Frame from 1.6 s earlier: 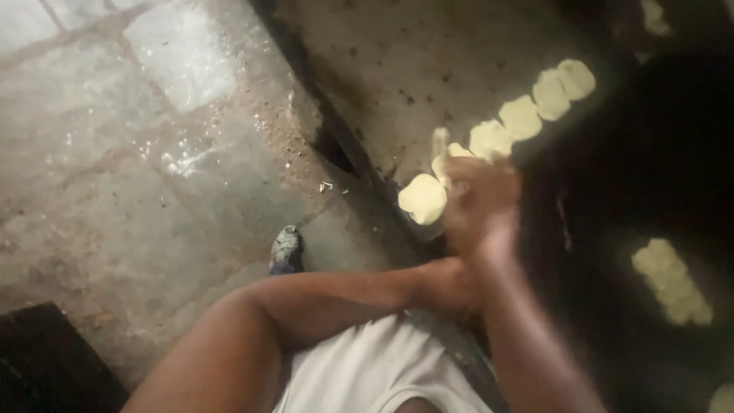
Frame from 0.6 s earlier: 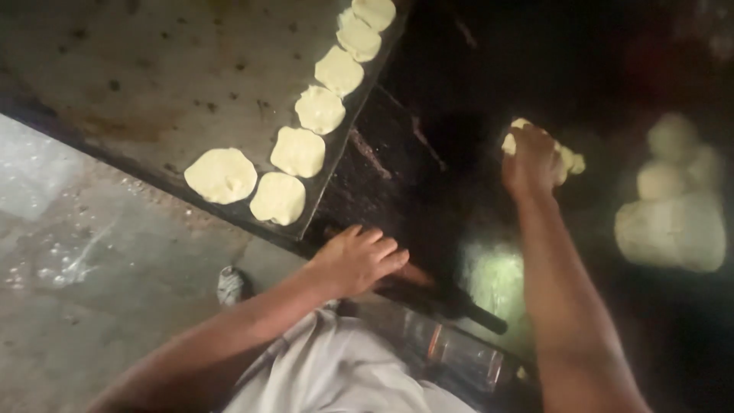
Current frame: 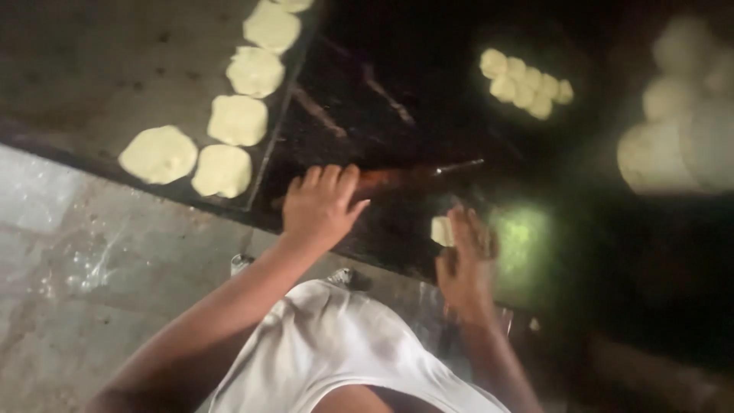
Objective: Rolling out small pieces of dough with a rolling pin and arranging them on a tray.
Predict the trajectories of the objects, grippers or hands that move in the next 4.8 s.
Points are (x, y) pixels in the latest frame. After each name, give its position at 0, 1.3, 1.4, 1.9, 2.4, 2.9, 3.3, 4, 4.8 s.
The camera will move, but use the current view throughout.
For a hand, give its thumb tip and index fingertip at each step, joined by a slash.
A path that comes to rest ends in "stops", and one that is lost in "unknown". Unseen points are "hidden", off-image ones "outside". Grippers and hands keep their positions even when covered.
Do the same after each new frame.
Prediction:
dark wooden rolling pin: (384, 180) (412, 253) (407, 261) (402, 254) (400, 266) (404, 243) (388, 179) (429, 206) (418, 244)
pale dough piece: (444, 231) (447, 221) (449, 226) (227, 126) (191, 113) (197, 100) stops
pale dough piece: (493, 63) (493, 63) (493, 63) (493, 63) (493, 63) (506, 50) (541, 177) (467, 237) (445, 214)
left hand: (367, 204)/(353, 169) (368, 240)/(403, 223) (366, 239)/(393, 226) (376, 240)/(395, 219) (374, 258)/(393, 225) (362, 227)/(388, 208) (378, 203)/(373, 166) (399, 211)/(397, 173) (381, 249)/(406, 214)
right hand: (447, 252)/(452, 214) (461, 220)/(470, 203) (467, 229)/(471, 222) (252, 113)/(244, 98) (204, 170)/(180, 114) (508, 72)/(511, 34) (534, 178)/(542, 161) (480, 265)/(478, 243) (465, 211)/(479, 185)

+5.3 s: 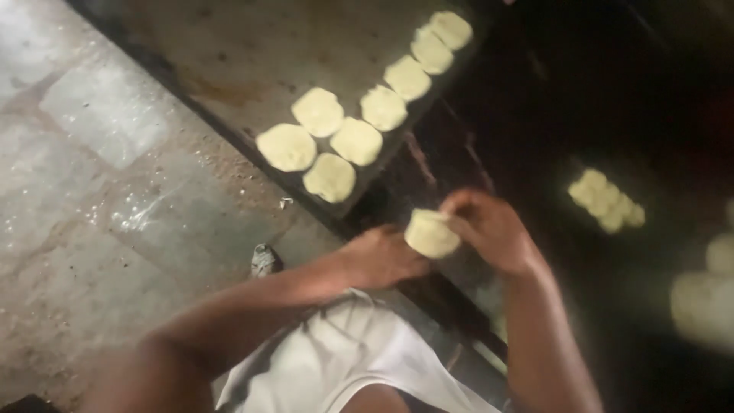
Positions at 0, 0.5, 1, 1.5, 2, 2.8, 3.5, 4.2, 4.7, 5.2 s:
dark wooden rolling pin: (434, 295) (431, 298) (452, 286) (455, 235) (464, 264) (456, 293) (440, 292) (451, 283) (460, 241) (483, 232)
pale dough piece: (431, 233) (363, 82) stops
pale dough piece: (580, 193) (580, 193) (579, 180) (491, 279) (480, 301) (481, 279) (392, 60) (403, 52) stops
pale dough piece: (596, 208) (596, 208) (596, 208) (596, 208) (596, 208) (596, 208) (596, 208) (595, 249) (594, 289) (517, 302)
left hand: (404, 277)/(422, 264) (411, 277)/(425, 267) (417, 264)/(440, 252) (432, 249)/(435, 215) (442, 265)/(452, 231) (425, 285)/(454, 260) (411, 277)/(428, 262) (415, 271)/(438, 251) (442, 255)/(446, 219) (459, 241)/(465, 209)
right hand: (446, 222)/(445, 215) (381, 112)/(370, 97) (577, 190)/(576, 174) (490, 292)/(496, 270) (485, 334)/(482, 321) (498, 288)/(507, 268) (404, 70)/(402, 58) (578, 190)/(580, 172) (585, 297)/(606, 283) (482, 325)/(499, 300)

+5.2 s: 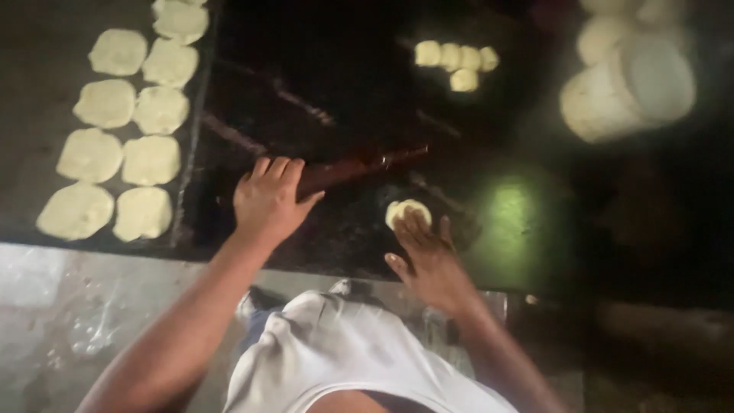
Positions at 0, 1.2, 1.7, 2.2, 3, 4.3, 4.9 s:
dark wooden rolling pin: (333, 173) (344, 251) (341, 239) (346, 229) (328, 181) (365, 263) (353, 259)
pale dough piece: (407, 215) (412, 192) outside (160, 10) stops
pale dough piece: (427, 54) (427, 54) (427, 54) (427, 54) (423, 220) (421, 218) (210, 10)
left hand: (317, 197)/(298, 164) (308, 263)/(321, 223) (319, 251)/(322, 220) (312, 249)/(326, 215) (312, 208)/(292, 176) (328, 272)/(348, 233) (319, 267)/(321, 243)
right hand: (390, 255)/(398, 221) (413, 175)/(417, 170) (160, 7)/outside (364, 48)/(354, 19) (415, 249)/(430, 210) (437, 216)/(437, 210) outside

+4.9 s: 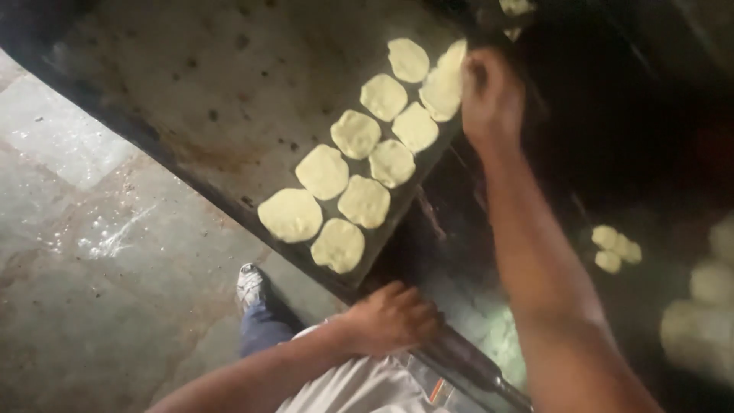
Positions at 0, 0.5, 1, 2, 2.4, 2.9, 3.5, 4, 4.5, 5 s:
dark wooden rolling pin: (455, 352) (461, 345) (461, 327) (511, 346) (487, 337) (466, 380) (455, 382) (449, 383) (456, 385) (460, 401)
pale dough piece: (447, 75) (432, 41) stops
pale dough piece: (608, 260) (608, 260) (627, 261) (547, 374) (547, 374) (528, 369) (263, 211) (231, 221) (246, 201) (246, 201)
left hand: (417, 337)/(431, 318) (415, 333)/(431, 319) (425, 326)/(445, 287) (501, 354)/(505, 310) (484, 356)/(508, 310) (434, 355)/(466, 345) (434, 372)/(451, 352) (431, 378)/(452, 360) (432, 375)/(453, 355) (423, 378)/(447, 358)
right hand: (468, 70)/(469, 60) (450, 166)/(438, 154) (631, 266)/(636, 254) (594, 391)/(597, 384) (560, 388)/(555, 381) (527, 367)/(530, 361) (304, 232)/(288, 225) (254, 280)/(236, 232) (265, 208)/(246, 200) (424, 199)/(411, 191)

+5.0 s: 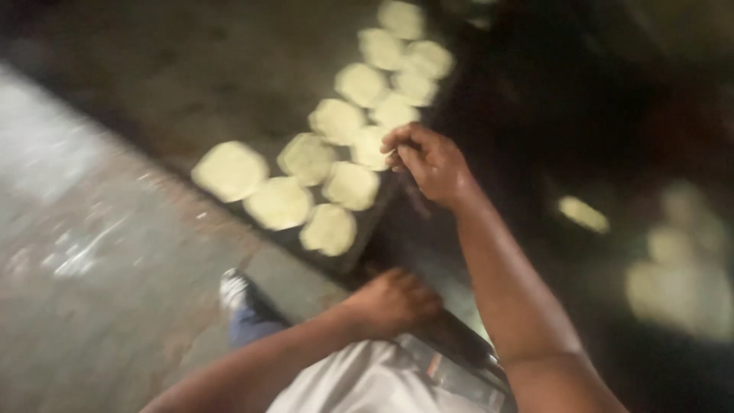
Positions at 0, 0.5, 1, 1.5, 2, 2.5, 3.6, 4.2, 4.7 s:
dark wooden rolling pin: (450, 338) (460, 312) (472, 253) (484, 306) (468, 317) (453, 336) (464, 358) stops
pale dough piece: (572, 208) (593, 202) (548, 337) (546, 342) (546, 342) (511, 332) (262, 172) (265, 173) (261, 165)
left hand: (414, 323)/(435, 302) (425, 302)/(452, 278) (453, 269)/(444, 237) (461, 305)/(468, 261) (454, 328)/(471, 287) (422, 326)/(449, 305) (444, 354)/(458, 328) (443, 354)/(459, 330) (438, 355)/(452, 324)
right hand: (401, 149)/(388, 143) (590, 210)/(597, 192) (517, 345)/(555, 316) (555, 362)/(550, 350) (545, 357)/(546, 344) (512, 329)/(514, 325) (288, 157)/(280, 139) (280, 162)/(274, 136) (278, 145)/(260, 136)

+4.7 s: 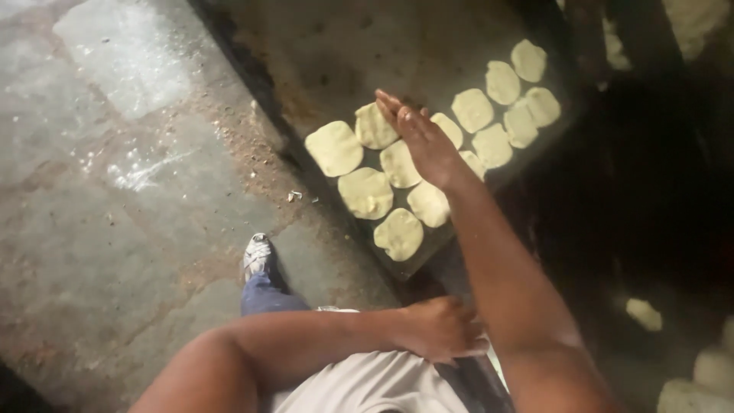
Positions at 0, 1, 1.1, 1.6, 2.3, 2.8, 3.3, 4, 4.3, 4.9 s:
dark wooden rolling pin: (473, 379) (517, 343) (521, 331) (545, 307) (560, 346) (517, 373) (505, 376) (495, 395) (494, 393) (519, 377)
pale dough piece: (375, 125) (445, 119) stops
pale dough piece: (639, 310) (681, 322) (700, 356) (565, 386) (554, 381) (539, 375) (541, 326) (438, 116) (441, 98) (441, 98)
left hand: (452, 366)/(478, 343) (488, 339)/(517, 313) (496, 334)/(514, 303) (520, 316)/(520, 283) (584, 335)/(577, 306) (494, 356)/(527, 345) (479, 350)/(507, 346) (487, 373)/(499, 364) (474, 384)/(506, 363) (489, 343)/(520, 338)
right hand: (400, 113)/(379, 99) (677, 324)/(707, 320) (700, 360)/(728, 358) (544, 399)/(579, 384) (608, 409)/(601, 403) (552, 384)/(576, 374) (565, 327)/(566, 317) (472, 90)/(463, 81) (472, 103)/(462, 96) (657, 318)/(689, 314)

